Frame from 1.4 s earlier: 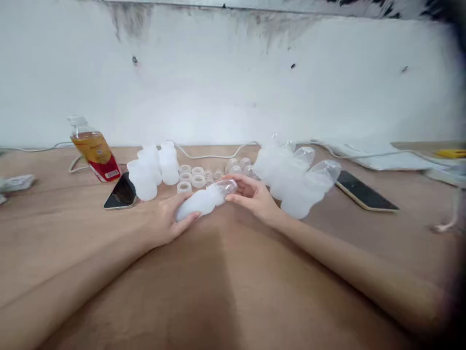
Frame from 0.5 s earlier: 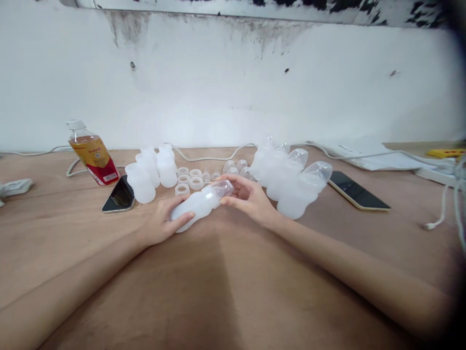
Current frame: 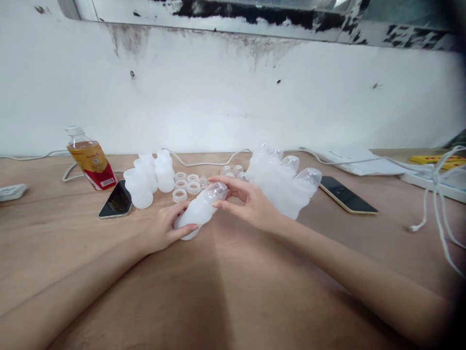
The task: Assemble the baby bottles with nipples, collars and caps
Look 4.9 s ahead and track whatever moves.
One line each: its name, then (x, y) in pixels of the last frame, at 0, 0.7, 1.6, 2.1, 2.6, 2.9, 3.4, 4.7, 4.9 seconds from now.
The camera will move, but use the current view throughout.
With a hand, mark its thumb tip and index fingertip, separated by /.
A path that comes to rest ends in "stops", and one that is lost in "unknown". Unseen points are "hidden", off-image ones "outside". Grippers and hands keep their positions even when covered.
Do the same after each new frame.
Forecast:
capped white baby bottle: (201, 209) (217, 210) (260, 162) (257, 162) (261, 163) (260, 167) (259, 172) stops
left hand: (197, 225)/(197, 208) (209, 241)/(207, 217) (206, 238)/(212, 224) (206, 238)/(211, 224) (205, 240)/(210, 225) (205, 239)/(210, 224) (205, 239)/(210, 225) (185, 227)/(190, 205) (186, 213)/(185, 195)
right hand: (215, 204)/(206, 178) (223, 200)/(211, 177) (256, 147)/(259, 134) (260, 145)/(263, 136) (263, 145)/(268, 138) (262, 149)/(269, 139) (259, 160)/(266, 154) (219, 216)/(214, 199) (216, 200)/(220, 187)

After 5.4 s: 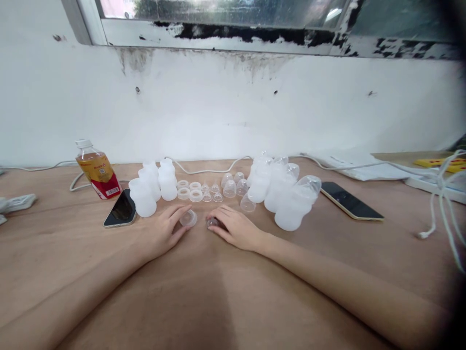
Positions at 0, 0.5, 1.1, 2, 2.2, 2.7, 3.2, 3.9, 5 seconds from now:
white screw collar: (189, 219) (192, 214) (193, 217) (200, 218) (202, 221) stops
clear silicone nipple: (211, 222) (212, 220) (214, 213) (202, 217) (203, 221) stops
left hand: (189, 224)/(194, 207) (195, 224)/(192, 210) (195, 228)/(196, 210) (203, 226)/(200, 211) (205, 231)/(204, 212) (201, 223)/(202, 220) (200, 223)/(203, 221) (200, 218)/(203, 215) (200, 218)/(200, 218)
right hand: (212, 226)/(209, 222) (214, 226)/(207, 220) (216, 218)/(208, 209) (202, 223)/(201, 210) (204, 218)/(200, 218) (205, 222)/(203, 220) (206, 223)/(201, 221) (205, 219)/(198, 215) (205, 218)/(199, 218)

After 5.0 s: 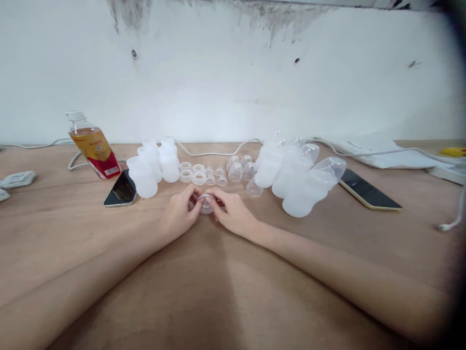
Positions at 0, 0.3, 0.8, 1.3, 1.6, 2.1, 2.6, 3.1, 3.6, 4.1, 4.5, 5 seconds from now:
white screw collar: (206, 203) (208, 205) (205, 205) (206, 205) (209, 198) (217, 193) (216, 193) (221, 185) (220, 184) (218, 196) (219, 199) (220, 203)
clear silicone nipple: (206, 206) (208, 209) (206, 209) (206, 210) (209, 199) (217, 194) (216, 194) (221, 186) (224, 182) (226, 195) (227, 197) (227, 199)
white baby bottle body: (143, 178) (143, 178) (143, 178) (143, 178) (143, 178) (143, 174) (164, 183) (185, 190) (196, 198) (194, 203) (192, 207) (196, 206)
left hand: (203, 201)/(203, 200) (206, 203)/(206, 202) (203, 206)/(203, 202) (202, 205)/(202, 203) (205, 203)/(204, 193) (159, 176)/(130, 161) (175, 187)/(158, 170) (194, 202)/(190, 180) (199, 211)/(194, 194) (199, 212)/(198, 199) (196, 209)/(199, 203) (197, 218)/(200, 194)
right hand: (209, 200)/(202, 201) (211, 202)/(206, 202) (212, 207)/(200, 200) (212, 208)/(201, 201) (212, 201)/(202, 190) (213, 192)/(210, 188) (215, 188)/(210, 190) (223, 180)/(218, 184) (225, 180)/(222, 170) (215, 209)/(212, 188) (218, 214)/(208, 192) (211, 198)/(219, 202)

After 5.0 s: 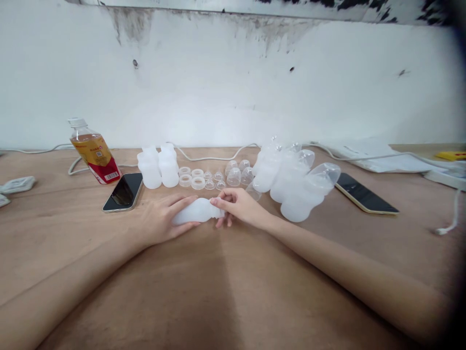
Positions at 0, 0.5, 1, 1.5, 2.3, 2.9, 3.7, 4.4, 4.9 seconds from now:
white screw collar: (218, 208) (218, 207) (214, 199) (213, 200) (215, 197) (219, 205) (211, 198) (217, 203) (209, 194)
clear silicone nipple: (225, 205) (226, 207) (223, 198) (222, 198) (224, 197) (226, 207) (221, 197) (220, 194) (220, 191)
white baby bottle body: (194, 211) (194, 210) (191, 204) (189, 204) (192, 203) (194, 209) (189, 203) (195, 206) (187, 200)
clear dome cap: (253, 192) (253, 192) (253, 192) (253, 192) (253, 192) (253, 192) (253, 192) (253, 192) (237, 200)
left hand: (196, 223)/(198, 199) (195, 221)/(197, 198) (193, 214)/(193, 193) (194, 214)/(196, 195) (193, 214)/(194, 192) (196, 220)/(198, 195) (193, 214)/(193, 193) (193, 216)/(197, 195) (192, 209)/(190, 188)
right hand: (209, 203)/(217, 207) (217, 185)/(214, 195) (212, 210)/(212, 191) (214, 206)/(208, 190) (213, 210)/(211, 189) (215, 194)/(213, 209) (213, 212)/(208, 188) (211, 194)/(219, 206) (236, 175)/(240, 177)

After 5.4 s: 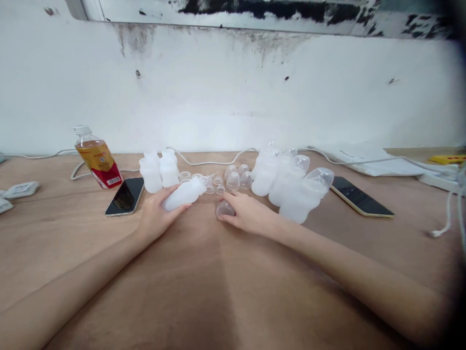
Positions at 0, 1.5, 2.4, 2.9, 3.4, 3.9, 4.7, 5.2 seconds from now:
white screw collar: (199, 185) (209, 201) (217, 193) hidden hidden hidden hidden hidden
clear silicone nipple: (209, 181) (220, 199) (227, 188) hidden hidden hidden hidden hidden
white baby bottle body: (181, 195) (190, 207) (196, 203) (272, 193) (267, 190) stops
clear dome cap: (225, 210) (222, 200) (229, 188) (280, 163) (276, 163) stops
left hand: (188, 204)/(181, 186) (194, 217)/(193, 196) (203, 217)/(200, 195) (200, 215)/(199, 194) (201, 215)/(201, 197) (201, 218)/(201, 199) (199, 240)/(206, 209) (199, 224)/(203, 203)
right hand: (221, 216)/(220, 205) (216, 211)/(213, 190) (221, 207)/(215, 178) (267, 172)/(275, 157) (269, 173)/(275, 157) (250, 170)/(250, 152) (207, 240)/(201, 214) (217, 214)/(211, 199)

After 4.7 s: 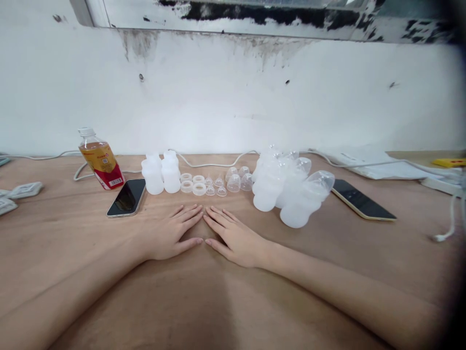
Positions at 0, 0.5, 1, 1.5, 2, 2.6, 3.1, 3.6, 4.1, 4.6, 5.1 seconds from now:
white screw collar: (199, 189) (199, 189) (196, 198) (196, 196) (199, 198) (203, 201) (205, 204) (208, 207) stops
clear silicone nipple: (221, 192) (221, 192) (221, 192) (215, 218) (217, 206) (220, 200) (208, 203) (209, 207) (207, 210) stops
left hand: (200, 242)/(207, 211) (200, 226)/(204, 205) (200, 205)/(201, 197) (200, 204)/(199, 188) (202, 207)/(199, 190) (206, 210)/(202, 195) (207, 214)/(206, 198) (210, 217)/(209, 198) (204, 207)/(205, 206) (201, 209)/(203, 208) (203, 212)/(203, 210)
right hand: (208, 242)/(202, 215) (218, 216)/(212, 201) (223, 188)/(221, 188) (214, 224)/(212, 216) (219, 210)/(210, 203) (218, 207)/(217, 194) (218, 208)/(205, 201) (215, 204)/(213, 189) (209, 206)/(206, 206) (209, 214)/(201, 208) (212, 214)/(201, 203)

